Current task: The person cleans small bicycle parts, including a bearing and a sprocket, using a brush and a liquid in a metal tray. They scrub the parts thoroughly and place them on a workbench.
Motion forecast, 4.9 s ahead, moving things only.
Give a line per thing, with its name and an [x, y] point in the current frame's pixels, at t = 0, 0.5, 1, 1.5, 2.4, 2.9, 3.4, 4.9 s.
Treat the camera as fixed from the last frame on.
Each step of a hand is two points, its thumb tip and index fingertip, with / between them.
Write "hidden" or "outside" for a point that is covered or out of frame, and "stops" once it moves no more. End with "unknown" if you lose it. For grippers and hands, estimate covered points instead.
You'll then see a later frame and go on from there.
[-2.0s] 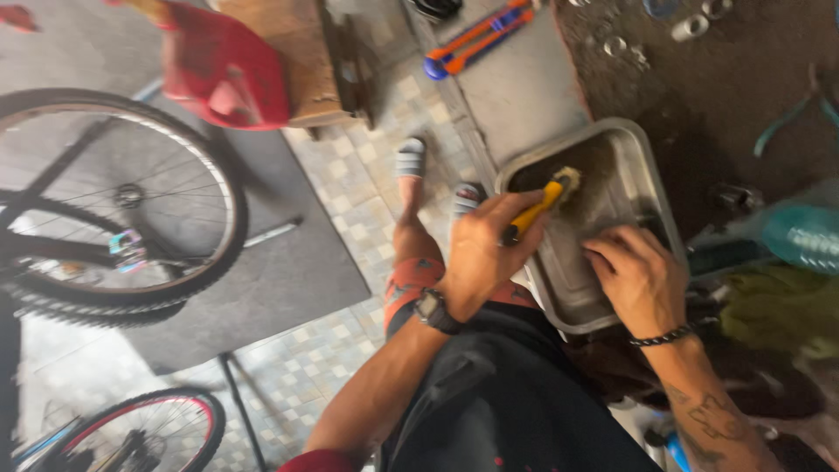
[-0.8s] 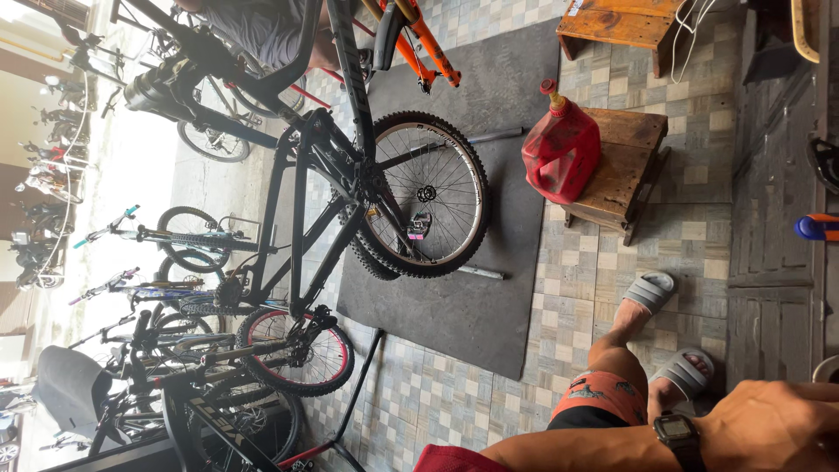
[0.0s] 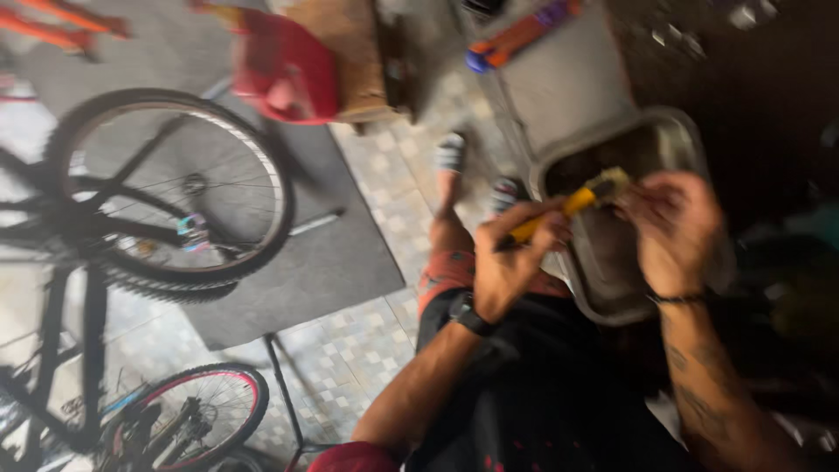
yellow and black brush: [566, 207] [604, 231] [606, 235] [606, 235] [618, 242] [606, 235] [608, 233] [619, 223]
left hand: [557, 219]/[563, 200] [599, 233]/[607, 220] [593, 238]/[602, 226] [596, 246]/[597, 226] [607, 254]/[615, 232] [599, 248]/[605, 226] [595, 244]/[604, 226] [637, 235]/[632, 218]
right hand: [629, 198]/[650, 183] [662, 225]/[686, 212] [659, 232]/[659, 222] [677, 229]/[677, 223] [669, 236]/[695, 222] [671, 240]/[678, 228] [665, 239]/[693, 228] [675, 282]/[681, 277]

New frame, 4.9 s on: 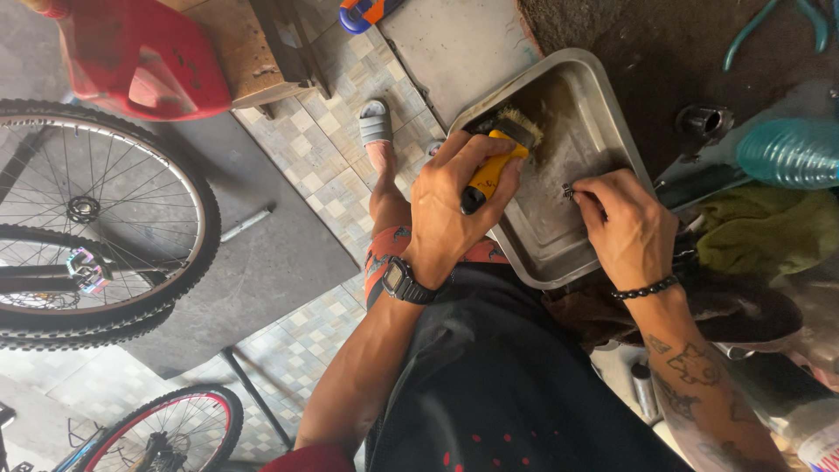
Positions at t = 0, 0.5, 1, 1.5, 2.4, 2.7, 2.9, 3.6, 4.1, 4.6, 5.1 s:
yellow and black brush: [498, 157] [502, 165] [501, 169] [508, 193] [488, 188] [497, 194] [501, 193] [504, 192] [495, 191] stops
tiny metal part: hidden hidden [565, 164] [564, 164] [560, 170] [557, 169] [556, 168] [550, 170] [546, 168] [559, 160] [554, 165]
left hand: [518, 165]/[509, 148] [520, 171]/[513, 152] [515, 192]/[503, 164] [503, 223]/[502, 191] [485, 205]/[481, 180] [495, 217]/[488, 191] [497, 218]/[491, 190] [498, 217]/[493, 189] [486, 213]/[484, 189] stops
right hand: [578, 194]/[581, 188] [588, 199]/[595, 192] [567, 175]/[568, 153] [562, 170]/[579, 143] [562, 178]/[567, 160] [561, 177]/[565, 159] [557, 176]/[563, 159] [553, 175]/[574, 150] [547, 176]/[565, 149] [553, 165]/[572, 142] [557, 170]/[577, 146]

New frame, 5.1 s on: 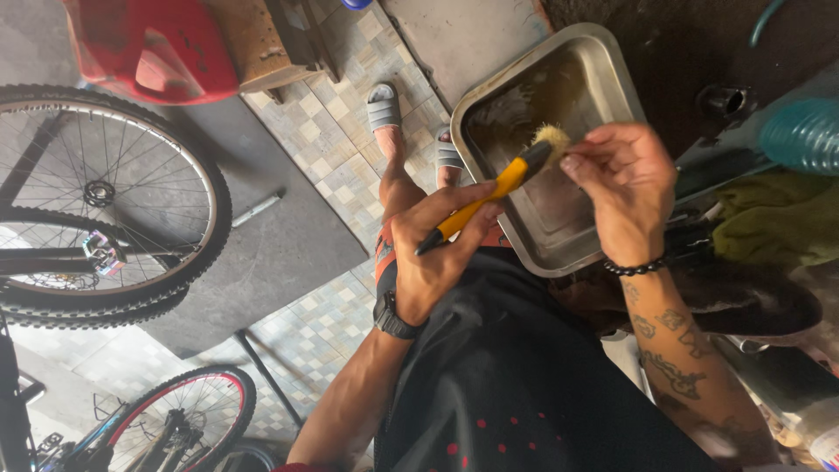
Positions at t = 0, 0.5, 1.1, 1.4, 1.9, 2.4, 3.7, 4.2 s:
tiny metal part: [565, 155] [569, 150] [578, 149] [576, 150] [571, 157] [571, 158] [578, 156] [616, 124]
left hand: [491, 210]/[490, 182] [488, 196]/[483, 172] [483, 204]/[473, 177] [479, 201]/[477, 177] [483, 206]/[480, 181] [485, 204]/[482, 179] [498, 208]/[495, 180] [491, 193]/[489, 165]
right hand: [568, 161]/[590, 135] [575, 162]/[576, 143] [588, 156]/[584, 142] [588, 156]/[587, 143] [577, 162]/[583, 143] [577, 167]/[582, 153] [582, 164]/[604, 130] [621, 132]/[648, 108]

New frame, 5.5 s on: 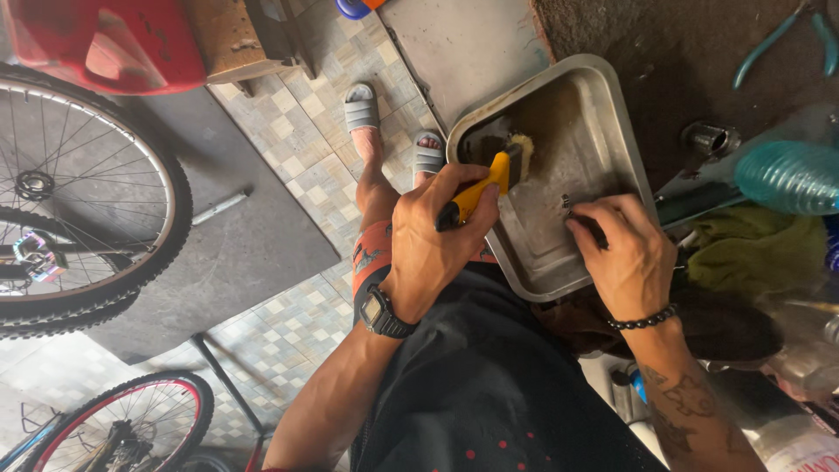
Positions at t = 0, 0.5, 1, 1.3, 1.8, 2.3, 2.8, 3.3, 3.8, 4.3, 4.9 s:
yellow and black brush: [489, 181] [521, 208] [520, 205] [518, 202] [510, 198] [507, 198] [493, 188] [495, 190] [498, 192] [512, 199] [494, 194]
tiny metal part: hidden [577, 188] [570, 181] [569, 176] [570, 168] [569, 164] [577, 165] [583, 166] [579, 167] [574, 169] [589, 170]
left hand: [495, 190]/[485, 170] [513, 227]/[509, 196] [511, 234]/[511, 198] [509, 231]/[508, 195] [503, 223]/[499, 193] [497, 219]/[494, 191] [483, 210]/[480, 185] [484, 210]/[480, 184] [489, 214]/[485, 184] [504, 226]/[504, 193] [485, 218]/[482, 192]
right hand: [574, 221]/[581, 209] [582, 194]/[603, 179] [567, 183]/[606, 167] [570, 177]/[611, 167] [568, 174]/[608, 163] [572, 168]/[610, 160] [581, 170]/[582, 152] [589, 172]/[589, 160] [582, 171]/[601, 147] [577, 172]/[614, 151] [595, 173]/[598, 167]

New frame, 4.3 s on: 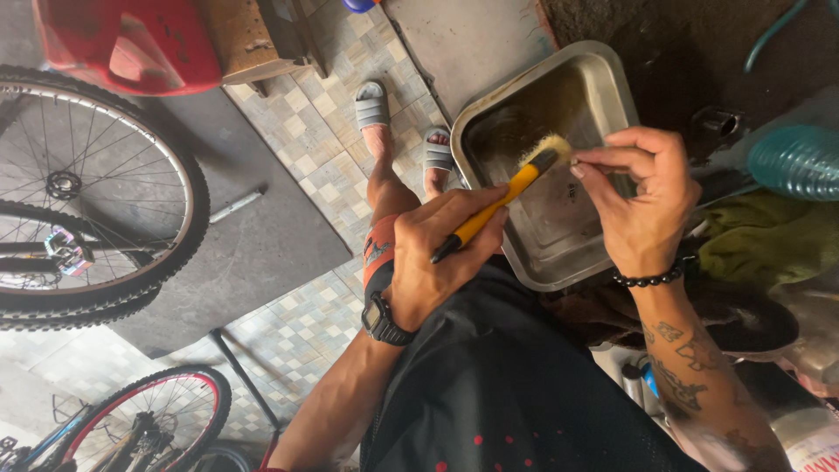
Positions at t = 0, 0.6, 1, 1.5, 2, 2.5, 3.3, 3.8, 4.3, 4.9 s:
yellow and black brush: [509, 191] [491, 187] [508, 192] [476, 189] [484, 188] [490, 166] [492, 183] [505, 182] [515, 181] [478, 182]
left hand: [502, 218]/[501, 186] [483, 211]/[480, 185] [499, 220]/[496, 188] [473, 211]/[464, 181] [481, 211]/[473, 180] [495, 184]/[485, 162] [487, 209]/[478, 181] [527, 211]/[523, 174] [501, 226]/[491, 189] [471, 205]/[465, 182]
right hand: [577, 164]/[614, 142] [596, 165]/[598, 158] [577, 164]/[586, 140] outside [631, 21]/[635, 9] [586, 248]/[589, 232] [550, 162]/[550, 145] unknown

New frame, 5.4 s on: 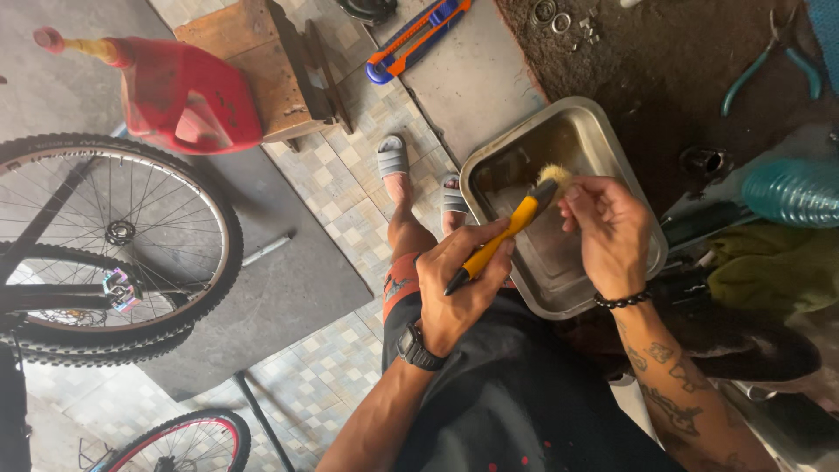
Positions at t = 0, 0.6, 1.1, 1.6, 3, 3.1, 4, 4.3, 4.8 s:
yellow and black brush: [514, 222] [496, 220] [508, 224] [503, 224] [490, 224] [484, 223] [494, 228] [481, 226] [487, 223]
tiny metal part: [565, 187] [557, 189] [558, 194] [562, 195] [573, 185] [571, 189] [572, 88] [573, 54] hidden
left hand: [510, 243]/[503, 218] [491, 241]/[486, 218] [502, 249]/[495, 222] [493, 246]/[489, 221] [482, 246]/[476, 225] [474, 244]/[466, 225] [488, 248]/[482, 226] [479, 243]/[472, 224] [484, 239]/[478, 218]
right hand: [570, 190]/[564, 185] [562, 197]/[560, 186] [557, 196]/[558, 184] [562, 199]/[564, 188] [577, 187]/[575, 181] [579, 191]/[579, 186] [585, 108]/[600, 92] [582, 64]/[587, 46] [601, 59]/[602, 38]

